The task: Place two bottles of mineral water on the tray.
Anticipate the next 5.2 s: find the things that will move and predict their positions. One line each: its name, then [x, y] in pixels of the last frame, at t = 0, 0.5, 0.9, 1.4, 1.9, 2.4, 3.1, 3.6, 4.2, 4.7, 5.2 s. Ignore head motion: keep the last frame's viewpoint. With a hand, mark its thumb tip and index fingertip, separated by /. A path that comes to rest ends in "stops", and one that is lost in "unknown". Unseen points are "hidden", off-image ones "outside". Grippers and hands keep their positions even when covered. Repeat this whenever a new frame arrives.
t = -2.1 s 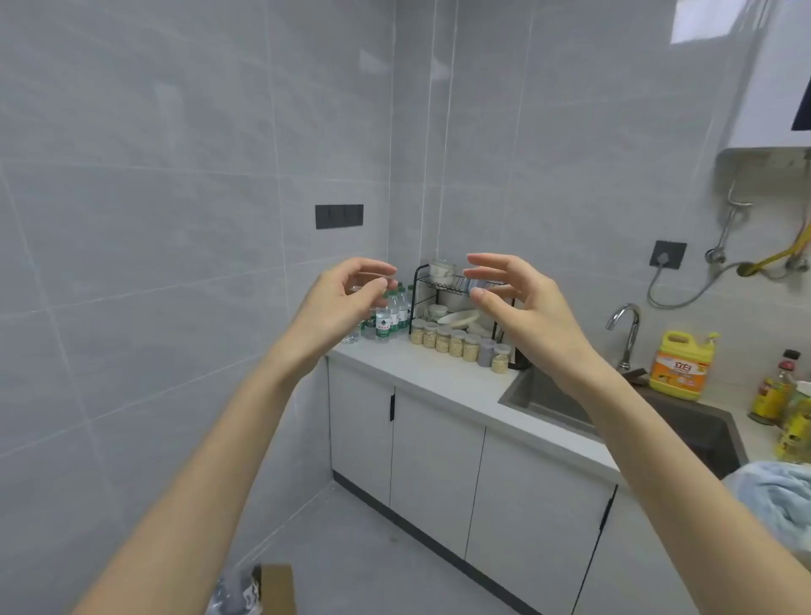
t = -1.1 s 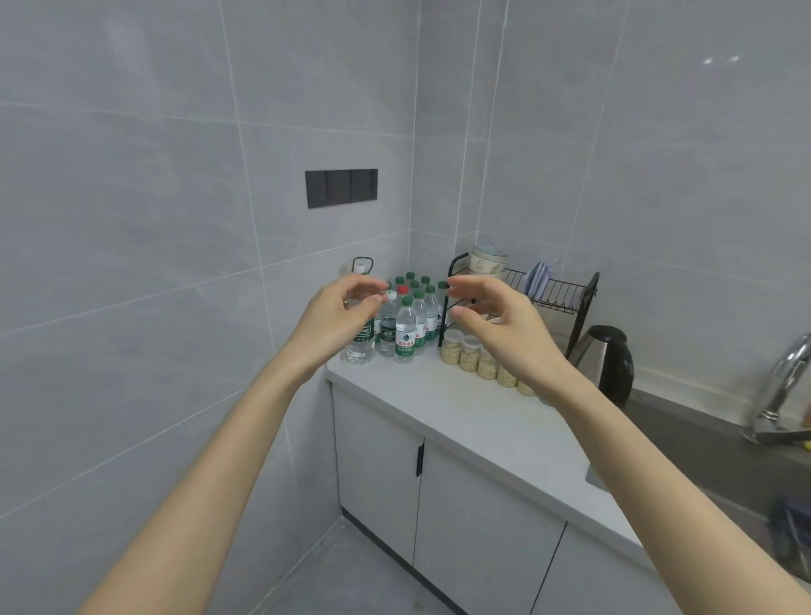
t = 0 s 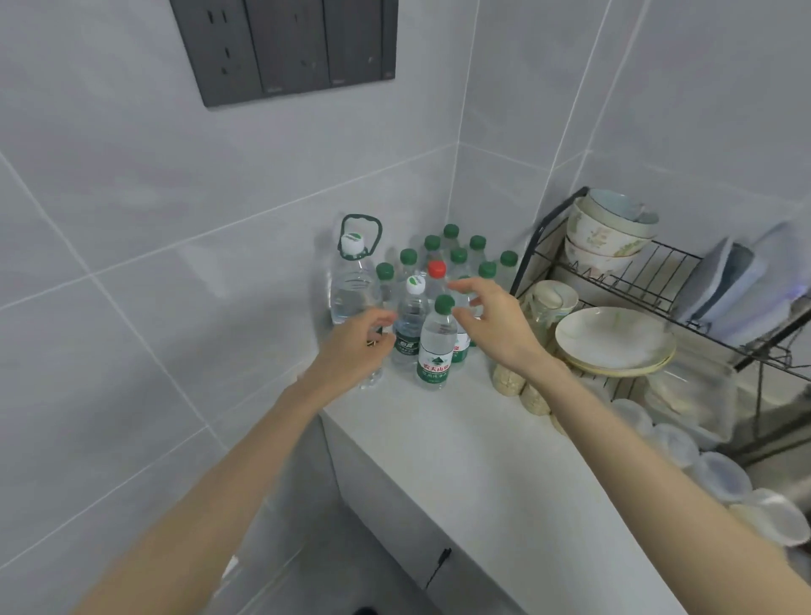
green-capped water bottle: [436, 344] [435, 343] [435, 334] [430, 296] [403, 296] [387, 304] [396, 337] [388, 349] [390, 351] [445, 323] [520, 329]
green-capped water bottle: [460, 328] [460, 328] [460, 328] [460, 328] [460, 328] [455, 334] [455, 368] [456, 370] [463, 361] [516, 322] [607, 367]
left hand: [392, 332]/[399, 311] [393, 333]/[399, 312] [407, 340]/[404, 308] [443, 334]/[430, 287] [421, 322]/[402, 281] [407, 329]/[386, 291] [413, 367]/[396, 323] [404, 380]/[391, 336] [407, 380]/[391, 339] [472, 356]/[448, 313] [535, 379]/[527, 322]
right hand: [455, 307]/[448, 282] [434, 315]/[436, 296] [433, 297]/[434, 277] [441, 233]/[440, 210] [460, 278]/[460, 260] [457, 303]/[457, 291] [457, 344]/[448, 326] [442, 397]/[470, 348] [448, 377]/[473, 349] [502, 342]/[529, 308] [577, 386]/[622, 352]

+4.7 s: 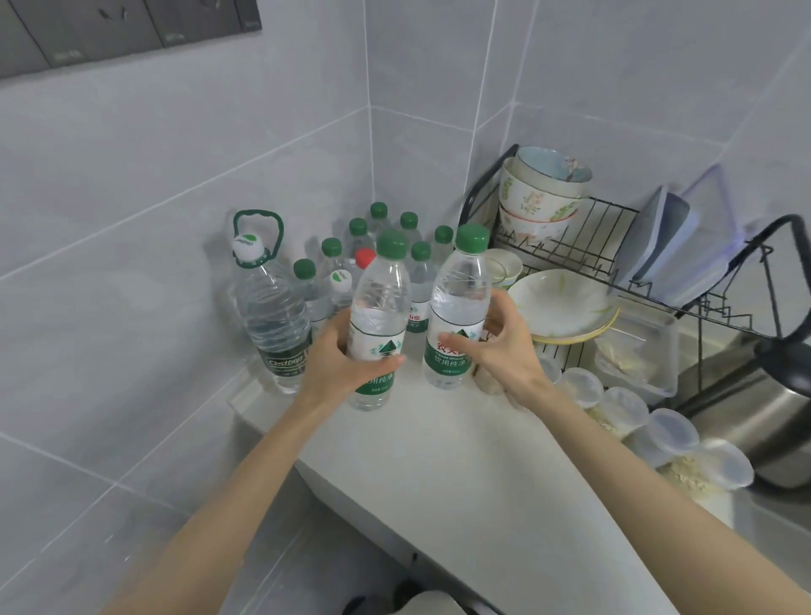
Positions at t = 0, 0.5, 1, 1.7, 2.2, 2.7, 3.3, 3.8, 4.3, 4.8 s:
green-capped water bottle: [379, 322] [458, 322] [732, 543] hidden hidden hidden hidden hidden hidden hidden
green-capped water bottle: [457, 308] [554, 367] outside hidden hidden hidden hidden hidden hidden hidden
left hand: [406, 364]/[377, 314] [476, 385]/[460, 319] outside/[738, 559] unknown
right hand: [440, 340]/[466, 295] [520, 389]/[565, 342] outside unknown

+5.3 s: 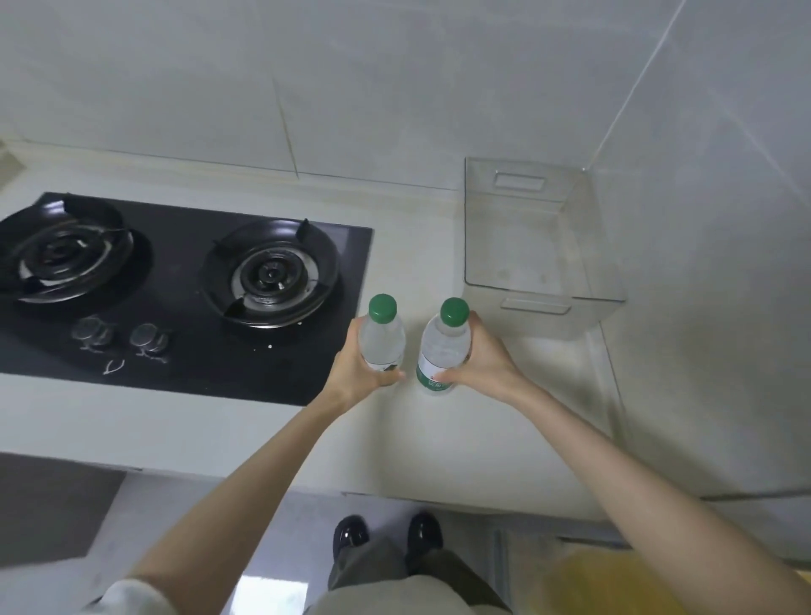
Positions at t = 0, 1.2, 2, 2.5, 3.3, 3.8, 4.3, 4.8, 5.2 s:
green-capped water bottle: [381, 342] [380, 308] [519, 187] [506, 235] [506, 243] stops
green-capped water bottle: [445, 347] [430, 313] [597, 147] [575, 195] [563, 215] [570, 178] [565, 161] [562, 171] [567, 129]
left hand: [404, 376]/[376, 322] [401, 270]/[388, 252] [554, 130]/[536, 124] [534, 202]/[524, 192] [481, 213]/[474, 178] [467, 206]/[465, 178] stops
right hand: [435, 376]/[447, 326] [459, 265]/[477, 257] [599, 108]/[613, 105] [565, 186]/[578, 182] [559, 210]/[569, 213] [573, 170]/[581, 168] [571, 146]/[579, 147] [570, 159]/[598, 142] [523, 195]/[527, 180]

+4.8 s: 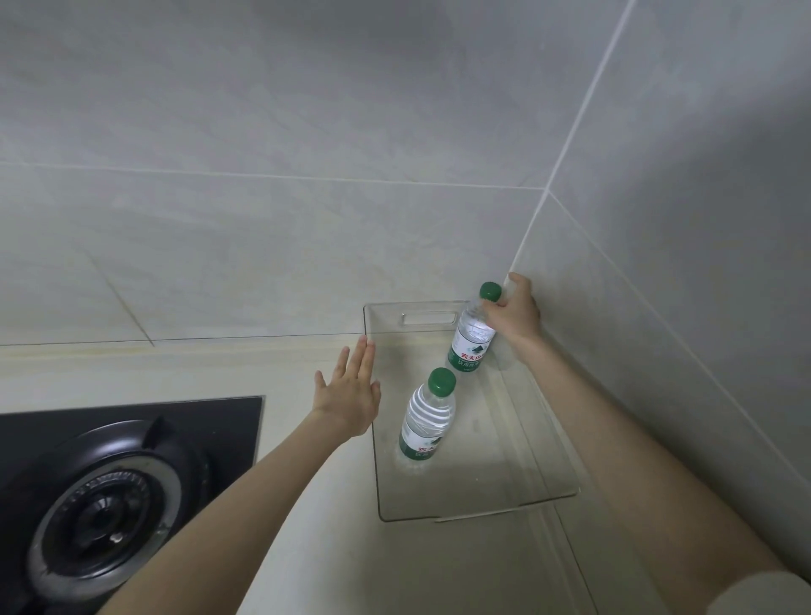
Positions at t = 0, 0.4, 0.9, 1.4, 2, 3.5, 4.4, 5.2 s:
green-capped water bottle: [427, 417] [427, 417] [431, 400] [441, 336] [438, 332] outside hidden hidden
right hand: [481, 304]/[505, 281] [437, 389]/[439, 357] [436, 367]/[456, 362] [442, 305]/[457, 301] [439, 307]/[448, 289] unknown

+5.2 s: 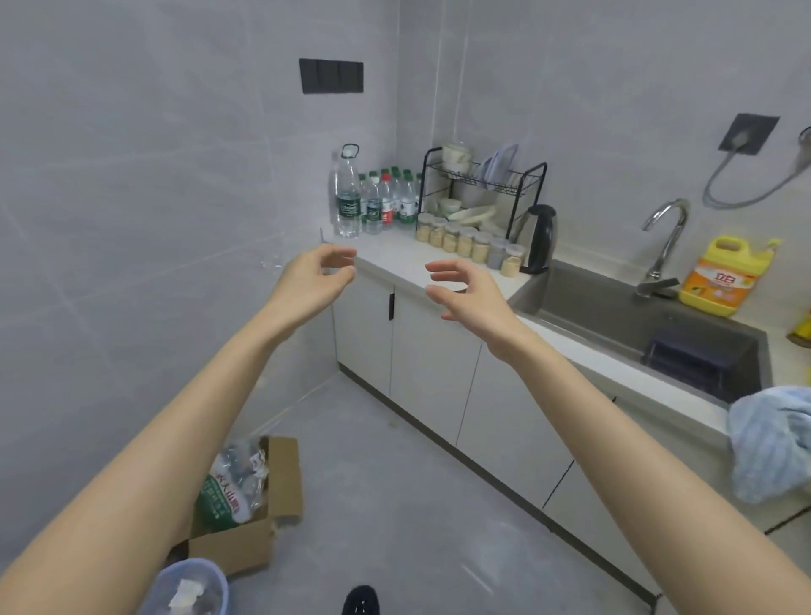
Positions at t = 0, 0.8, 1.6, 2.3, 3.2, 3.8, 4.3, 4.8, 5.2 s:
white-capped water bottle with dark green label: [373, 205] [373, 205] [373, 205] [374, 203] [372, 174] [358, 184] [356, 182] [367, 178] [382, 169]
red-capped water bottle: [387, 200] [387, 200] [387, 200] [387, 200] [387, 200] [383, 199] [385, 193] [394, 168] [409, 166]
left hand: [352, 266]/[360, 248] [352, 177]/[355, 172] [358, 174]/[359, 170] [355, 178]/[355, 173] [378, 178]/[371, 171] [367, 179]/[359, 173] [365, 179]/[355, 174] [376, 177]/[364, 170] [390, 174]/[381, 159]
right hand: [428, 282]/[426, 262] [390, 189]/[389, 181] [380, 174]/[380, 168] [370, 184]/[376, 182] [372, 140]/[372, 139] [380, 181]/[384, 177] [382, 176]/[385, 170] [393, 146]/[397, 139] [408, 142]/[413, 136]

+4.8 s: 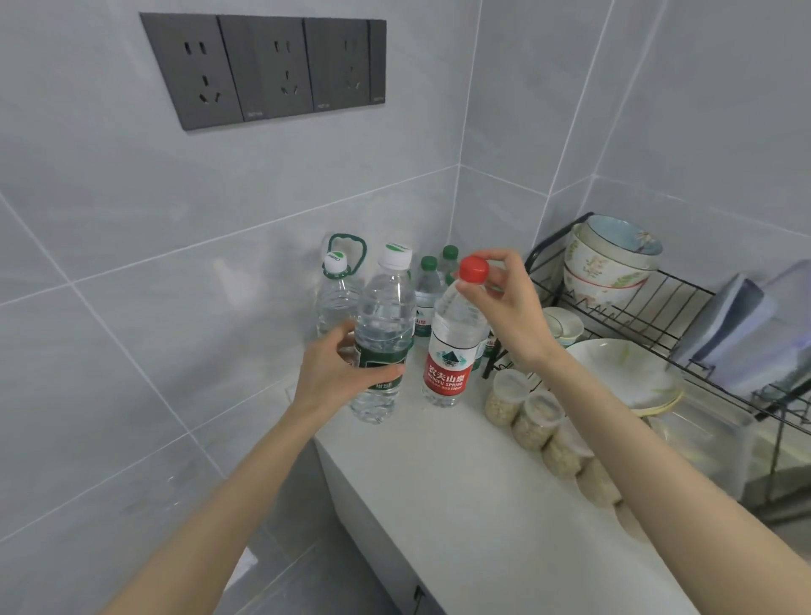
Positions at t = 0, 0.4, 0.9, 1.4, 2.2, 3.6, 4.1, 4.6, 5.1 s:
white-capped water bottle with dark green label: [383, 336] [420, 354] [483, 433] outside hidden hidden hidden hidden hidden
red-capped water bottle: [455, 334] [504, 367] [591, 536] hidden hidden hidden hidden hidden hidden
left hand: [402, 370]/[373, 329] [441, 403]/[416, 356] [487, 530]/[479, 430] outside unknown
right hand: [458, 285]/[471, 262] [512, 314]/[531, 286] [640, 482]/[691, 437] unknown

